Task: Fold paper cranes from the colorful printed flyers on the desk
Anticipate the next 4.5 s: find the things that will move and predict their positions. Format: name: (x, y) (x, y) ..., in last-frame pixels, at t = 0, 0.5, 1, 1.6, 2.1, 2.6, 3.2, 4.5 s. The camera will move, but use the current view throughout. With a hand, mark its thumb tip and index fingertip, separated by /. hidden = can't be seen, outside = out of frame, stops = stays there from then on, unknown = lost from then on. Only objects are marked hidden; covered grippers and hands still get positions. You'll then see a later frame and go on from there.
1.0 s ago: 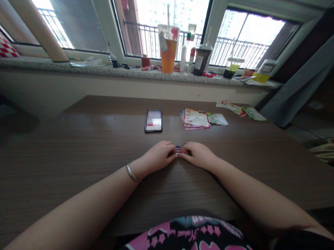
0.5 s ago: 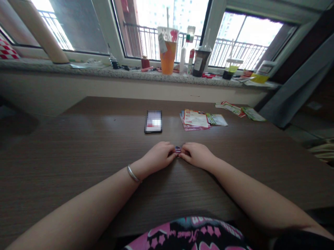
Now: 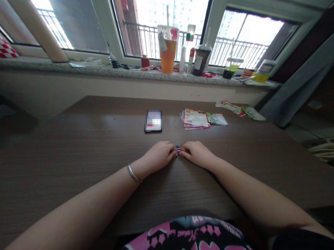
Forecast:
left hand: (177, 152)/(172, 156) (177, 153)/(172, 155) (177, 154)/(173, 156) (173, 154)/(177, 157) (174, 158)/(176, 160) (173, 157)/(175, 159) (171, 156)/(173, 159) (173, 159)/(174, 159)
right hand: (180, 153)/(184, 155) (179, 153)/(185, 155) (180, 154)/(185, 156) (183, 154)/(183, 154) (182, 157)/(184, 158) (186, 157)/(188, 160) stops

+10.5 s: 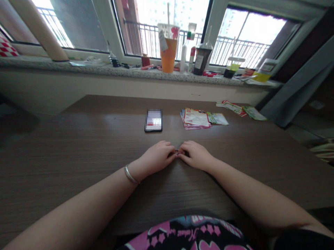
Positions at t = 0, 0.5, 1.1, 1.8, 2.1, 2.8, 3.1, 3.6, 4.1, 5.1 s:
left hand: (177, 155)/(173, 157) (176, 154)/(170, 157) (175, 155)/(170, 157) (176, 154)/(171, 157) (176, 154)/(170, 156) (174, 155)/(175, 156) (174, 157)/(177, 158) (174, 154)/(177, 153) (174, 155)/(175, 155) (170, 153)/(169, 156)
right hand: (179, 155)/(181, 156) (180, 153)/(183, 155) (179, 154)/(184, 155) (180, 154)/(185, 156) (181, 155)/(182, 154) (184, 156)/(182, 157) (184, 157)/(183, 157) (183, 152)/(183, 152) (186, 152)/(186, 153) (183, 154)/(183, 154)

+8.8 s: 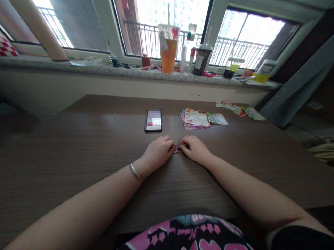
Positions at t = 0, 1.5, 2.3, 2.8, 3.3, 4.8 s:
right hand: (180, 147)/(181, 148) (181, 151)/(180, 149) (181, 152)/(182, 152) (182, 152)/(184, 152) (182, 150)/(184, 150) (183, 154)/(179, 149)

